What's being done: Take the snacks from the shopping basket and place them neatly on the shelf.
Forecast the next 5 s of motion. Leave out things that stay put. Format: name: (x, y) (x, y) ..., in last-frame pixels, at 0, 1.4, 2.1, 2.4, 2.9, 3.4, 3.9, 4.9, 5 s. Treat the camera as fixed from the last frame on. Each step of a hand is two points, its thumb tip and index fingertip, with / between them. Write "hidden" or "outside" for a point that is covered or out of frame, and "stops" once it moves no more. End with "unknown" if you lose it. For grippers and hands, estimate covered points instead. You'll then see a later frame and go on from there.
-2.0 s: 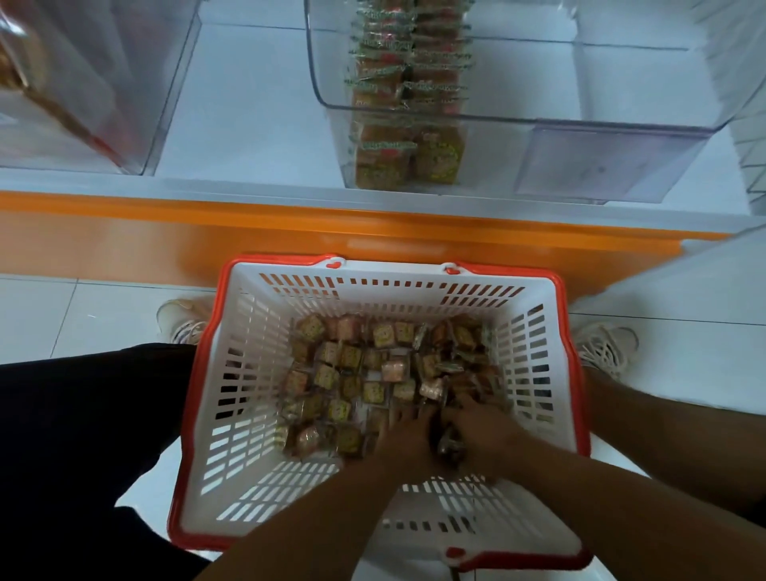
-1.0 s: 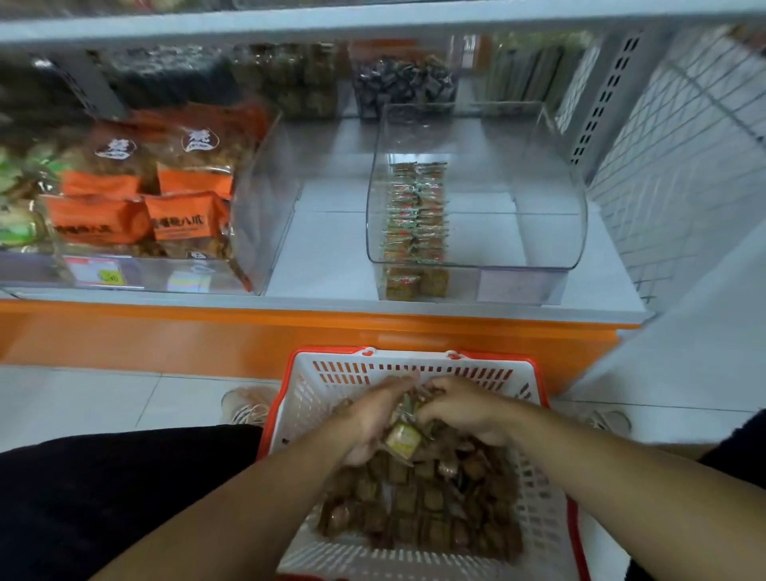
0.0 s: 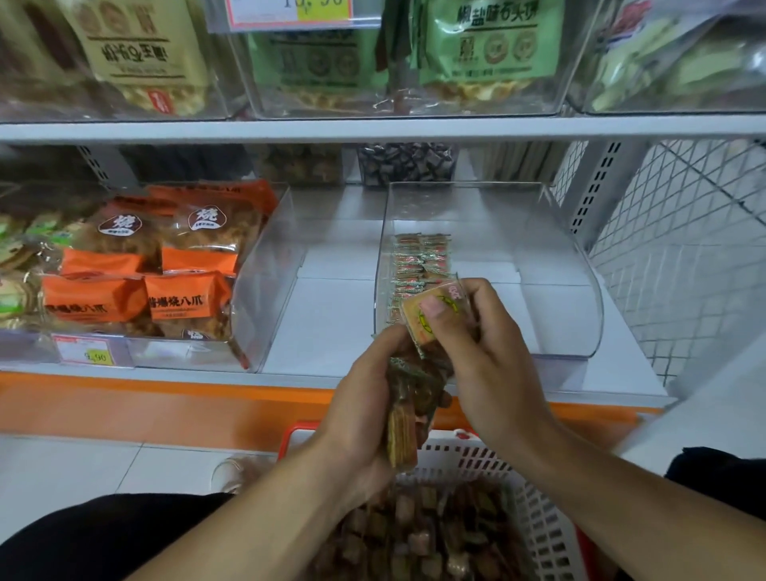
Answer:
first handful of wrapped snack cubes: (409, 405) (368, 379) (373, 379) (377, 387) (387, 410) (383, 432) (383, 380) (423, 321) (428, 315)
wrapped orange-brown snack cube: (433, 314) (447, 354) (447, 359) (438, 367) hidden hidden hidden hidden hidden
wrapped snack cube with yellow label: hidden (373, 316) (362, 318) (356, 324) (401, 331) (436, 376) (477, 342) (471, 261) (488, 233)
left hand: (421, 323)/(456, 351) (381, 311)/(397, 321) (385, 317)/(399, 325) (394, 322)/(407, 333) (423, 338)/(434, 353) (437, 376)/(443, 384) (409, 339)/(427, 325) (444, 316)/(433, 282) (448, 298)/(438, 267)
right hand: (431, 299)/(424, 303) (458, 339)/(444, 347) (434, 354)/(448, 361) (438, 353)/(446, 354) (442, 307)/(423, 288) (449, 369)/(411, 320) (484, 344)/(447, 314) (464, 271)/(434, 277) (471, 253)/(460, 254)

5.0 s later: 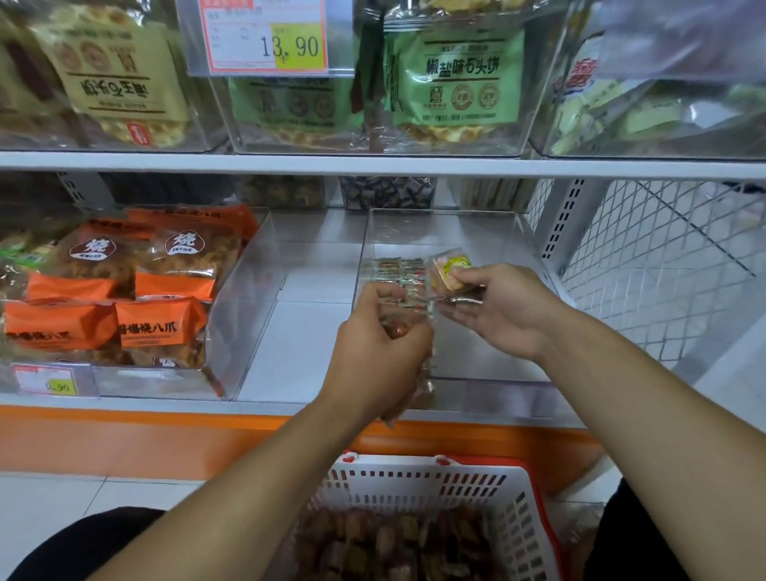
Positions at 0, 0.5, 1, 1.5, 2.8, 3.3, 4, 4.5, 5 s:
first handful of wrapped snack cubes: (405, 341) (417, 367) (421, 366) (417, 347) (368, 379) (364, 372) (363, 417) (417, 364) (413, 342)
wrapped snack cube with yellow label: hidden hidden hidden hidden (398, 299) (406, 290) (422, 348) (452, 288) (444, 290)
left hand: (424, 325)/(414, 295) (434, 312)/(430, 303) (434, 310)/(432, 302) (423, 287)/(431, 293) (370, 277)/(402, 303) (371, 290)/(402, 294) (421, 362)/(426, 369) (419, 306)/(454, 332) (417, 313)/(436, 303)
right hand: (447, 280)/(437, 280) (443, 278)/(442, 275) (448, 286)/(460, 264) (451, 254)/(454, 239) (407, 298)/(399, 279) (418, 315)/(411, 293) (432, 377)/(392, 316) (454, 303)/(460, 284) (441, 298)/(467, 278)

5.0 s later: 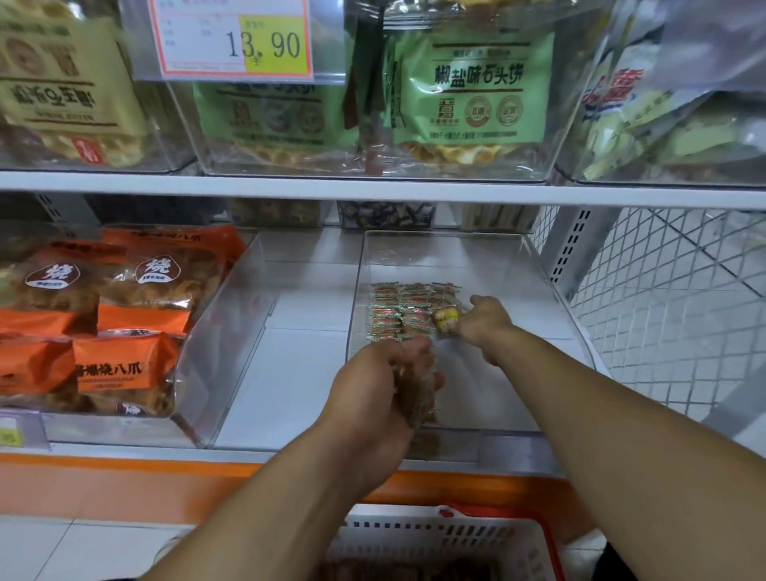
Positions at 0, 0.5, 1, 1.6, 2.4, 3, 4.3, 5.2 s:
wrapped snack cube with yellow label: hidden hidden (411, 356) (454, 338) (445, 336) stops
second handful of wrapped snack cubes: hidden hidden hidden hidden hidden hidden outside (401, 479)
left hand: (419, 355)/(441, 342) (438, 359)/(422, 336) (390, 339)/(398, 314) (471, 421)/(441, 383) (465, 518)/(458, 509) outside outside (437, 468)/(437, 473)
right hand: (444, 328)/(471, 304) (459, 327)/(468, 284) (413, 316)/(435, 331) (469, 350)/(471, 349) (461, 304)/(439, 301) outside outside (442, 408)/(388, 390)

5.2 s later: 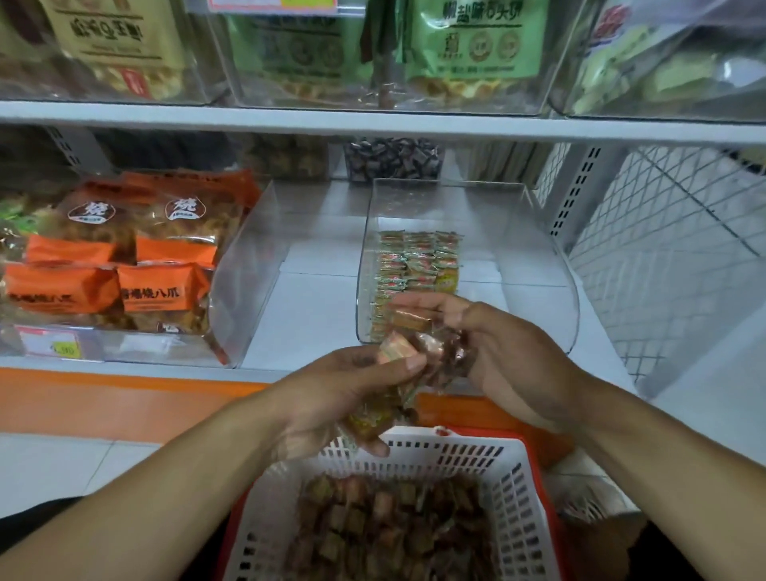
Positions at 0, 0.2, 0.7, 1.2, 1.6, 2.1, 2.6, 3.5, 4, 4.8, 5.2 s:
second handful of wrapped snack cubes: (405, 371) (398, 391) (411, 384) (390, 359) (387, 367) (390, 364) (405, 345) (400, 346) (399, 335) (414, 330) (408, 331)
wrapped reddish-brown snack cube: (419, 323) (396, 331) (426, 297) (442, 325) (429, 342) (434, 353) (441, 304) (429, 294) (442, 302) (456, 291) (448, 288)
left hand: (433, 356)/(434, 371) (441, 376)/(439, 387) (447, 381)/(451, 354) (438, 354)/(417, 325) (406, 322)/(418, 319) (413, 321)/(421, 333) (458, 327)/(427, 316) (411, 279)/(435, 294) (420, 291)/(429, 292) (435, 289)/(441, 301) (419, 262)/(432, 301)
right hand: (439, 317)/(394, 305) (415, 321)/(383, 313) (431, 314)/(424, 271) (444, 334)/(431, 286) (427, 356)/(417, 305) (415, 380)/(412, 318) (422, 340)/(447, 247) (455, 299)/(444, 262) (467, 309)/(431, 292) (450, 303)/(466, 283) (443, 286)/(463, 237)

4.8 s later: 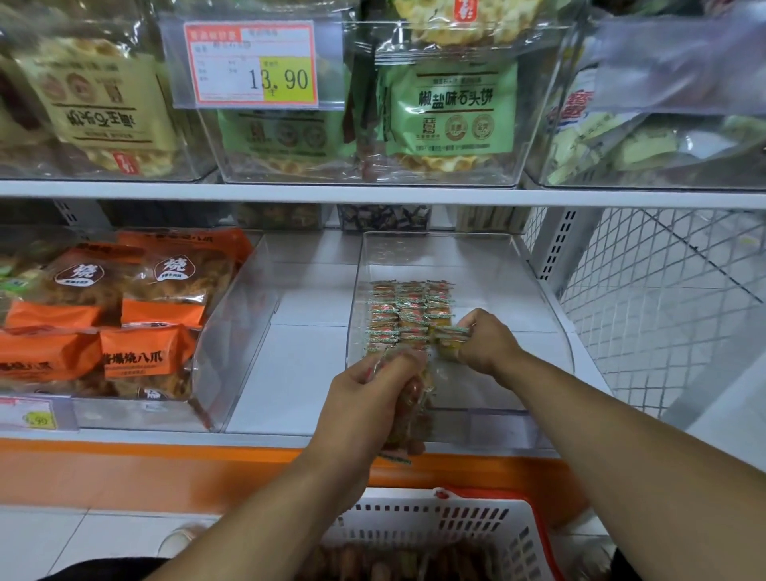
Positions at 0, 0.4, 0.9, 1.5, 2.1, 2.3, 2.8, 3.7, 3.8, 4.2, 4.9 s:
second handful of wrapped snack cubes: (405, 395) (398, 396) (372, 418) (374, 409) (381, 410) (382, 399) (378, 400) (391, 401) (387, 396) (373, 402) (393, 414)
wrapped snack cube with yellow label: hidden hidden (384, 359) (418, 349) (418, 350) (420, 342) (432, 391) (442, 361) stops
wrapped snack cube with yellow label: hidden hidden hidden hidden hidden hidden hidden (395, 386) (391, 380) (405, 355) (475, 343)
left hand: (425, 351)/(431, 363) (408, 325)/(423, 361) (328, 323)/(405, 365) (385, 338)/(409, 347) (379, 340)/(419, 358) (407, 358)/(413, 339) (398, 351)/(409, 357) (386, 349)/(412, 348) (370, 341)/(407, 340) (358, 345)/(373, 312) (392, 383)/(399, 350)
right hand: (444, 355)/(459, 333) (435, 338)/(454, 287) (373, 387)/(364, 328) (416, 345)/(408, 305) (425, 349)/(404, 346) (435, 336)/(415, 336) (437, 407)/(422, 366) (456, 358)/(459, 311) (424, 324)/(433, 308) (397, 365)/(403, 336) (470, 366)/(461, 334)

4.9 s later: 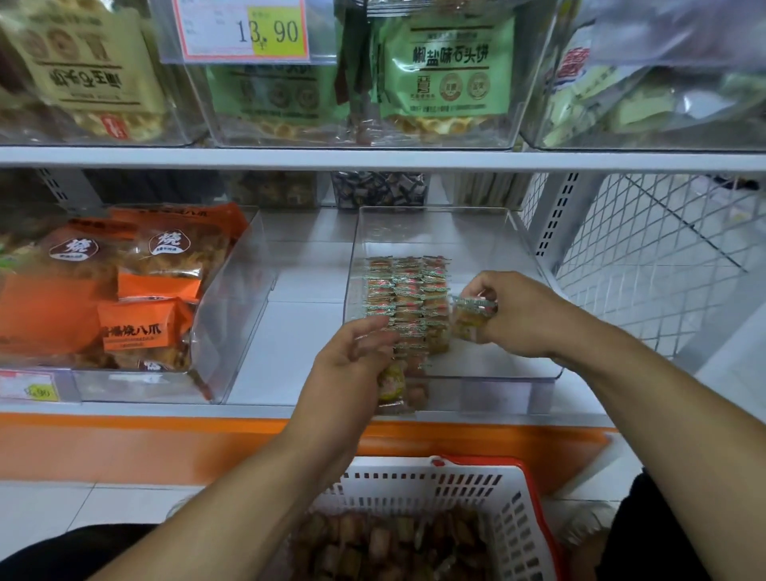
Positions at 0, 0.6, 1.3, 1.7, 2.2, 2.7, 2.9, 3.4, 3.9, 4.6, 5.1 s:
wrapped snack cube with yellow label: (470, 314) (443, 348) (441, 347) (439, 347) (439, 347) (439, 347) (439, 347) (439, 347) (439, 347) (439, 347) hidden
wrapped snack cube with yellow label: hidden (401, 355) (455, 354) (441, 365) (443, 366) (445, 367) (445, 367) (445, 367) (445, 367) (445, 367) hidden
third handful of wrapped snack cubes: hidden hidden hidden hidden hidden hidden hidden hidden outside (390, 556) (398, 449)
left hand: (388, 351)/(396, 319) (416, 365)/(385, 315) (433, 387)/(427, 344) (428, 422)/(427, 351) (421, 471)/(398, 462) outside/(348, 560) outside/(351, 549) outside/(348, 529) outside/(380, 574) (375, 544)/(383, 575) (385, 406)/(403, 453)
right hand: (465, 336)/(457, 305) (452, 348)/(452, 328) (473, 356)/(469, 344) (443, 353)/(449, 354) (426, 401)/(455, 388) outside/(424, 562) outside/(410, 556) outside/(404, 553) outside (394, 568)/(391, 537) (397, 463)/(383, 406)

